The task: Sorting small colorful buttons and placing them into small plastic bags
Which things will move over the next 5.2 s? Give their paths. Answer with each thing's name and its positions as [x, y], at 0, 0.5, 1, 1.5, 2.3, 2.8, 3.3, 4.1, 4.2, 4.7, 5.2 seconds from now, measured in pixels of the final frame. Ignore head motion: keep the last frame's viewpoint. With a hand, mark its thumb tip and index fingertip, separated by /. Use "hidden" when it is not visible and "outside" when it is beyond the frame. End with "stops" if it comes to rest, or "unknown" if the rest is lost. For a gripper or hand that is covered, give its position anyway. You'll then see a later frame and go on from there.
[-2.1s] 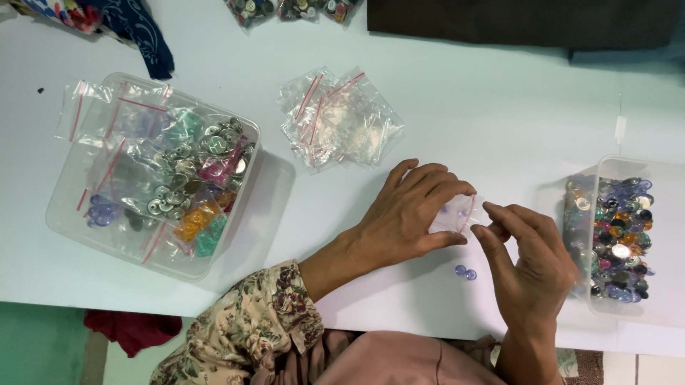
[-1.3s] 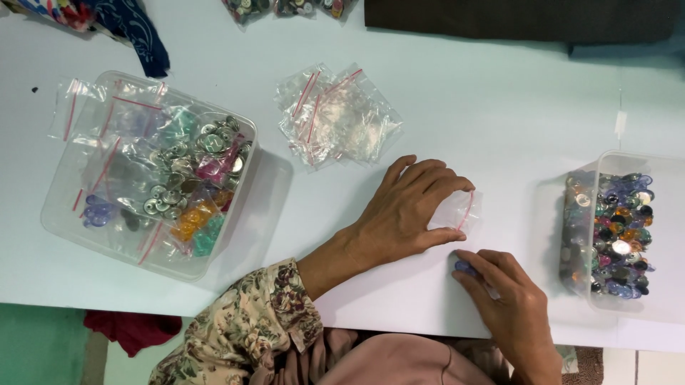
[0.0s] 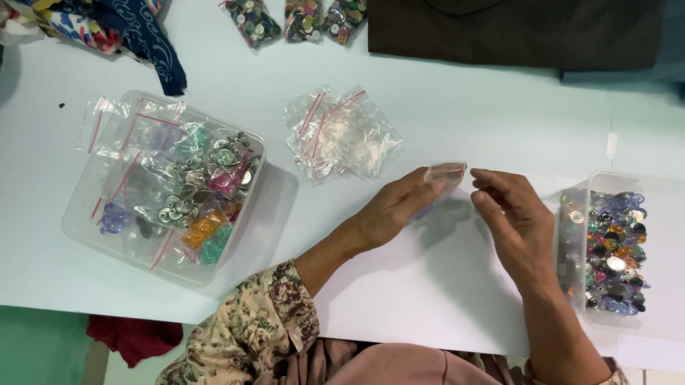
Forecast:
small clear zip bag with red seal and purple buttons: [439, 187] [465, 186] [470, 188] [474, 190] [479, 197] [467, 203] [474, 192] [467, 200] [460, 192] [455, 188] [452, 186]
left hand: [445, 185]/[463, 172] [453, 218]/[458, 183] [449, 216]/[451, 169] [450, 206]/[450, 194] [455, 211]/[455, 212] [461, 226]/[454, 221] [459, 208]/[453, 205] [460, 215]/[445, 215] [453, 205]/[446, 205] [453, 201]/[451, 204] [450, 197]/[449, 200]
right hand: [478, 195]/[479, 173] [469, 195]/[469, 194] [464, 203]/[465, 199] [464, 204]/[465, 200] [474, 202]/[475, 206] [464, 208]/[464, 213] [473, 203]/[470, 205] [464, 205]/[466, 202] [465, 202]/[465, 207] [479, 195]/[469, 201] [470, 200]/[468, 202]

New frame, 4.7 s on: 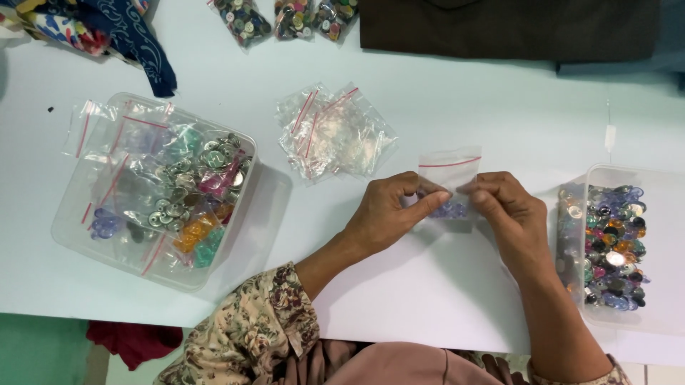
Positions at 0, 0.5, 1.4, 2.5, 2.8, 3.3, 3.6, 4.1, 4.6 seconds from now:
small clear zip bag with red seal and purple buttons: [448, 184] [445, 182] [440, 173] [456, 199] [457, 198] [464, 196] [455, 199] [462, 201] [462, 199]
left hand: [445, 198]/[444, 201] [443, 193]/[442, 196] [439, 188]/[432, 196] [450, 214]/[449, 216] [451, 214]/[448, 213] [443, 199]/[442, 192] [445, 204]/[441, 197] stops
right hand: [472, 191]/[463, 197] [464, 196]/[462, 198] [470, 190]/[460, 191] [488, 195]/[491, 190] [465, 200]/[466, 197] [477, 200]/[481, 200] [466, 208]/[467, 207] [471, 207]/[474, 201] [472, 207]/[475, 200]

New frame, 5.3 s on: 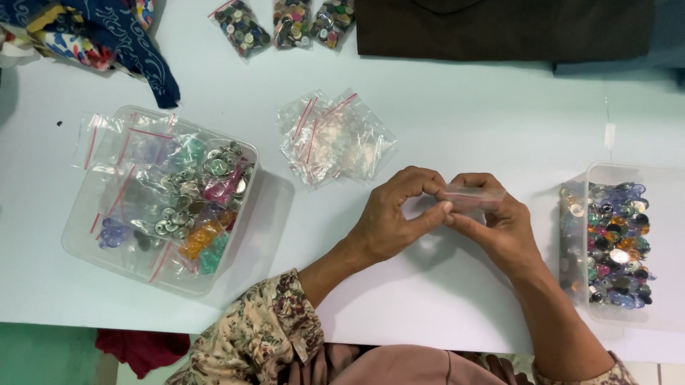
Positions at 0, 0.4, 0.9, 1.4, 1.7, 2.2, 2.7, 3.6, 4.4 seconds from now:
small clear zip bag with red seal and purple buttons: [460, 202] [456, 204] [460, 196] [458, 198] [460, 192] [456, 206] [460, 207] [449, 204] [440, 204]
left hand: [447, 207]/[444, 203] [445, 204]/[444, 200] [439, 198]/[438, 195] [438, 197]/[437, 194] [437, 192]/[435, 188] [455, 215]/[453, 201] [445, 206]/[444, 204] [440, 196]/[440, 195] [425, 186]/[423, 184]
right hand: [441, 220]/[444, 208] [433, 220]/[439, 204] [450, 210]/[445, 210] [450, 208]/[448, 202] [482, 196]/[480, 189] [468, 205]/[470, 200] [479, 204]/[479, 199] [431, 222]/[429, 211] [429, 220]/[430, 213]

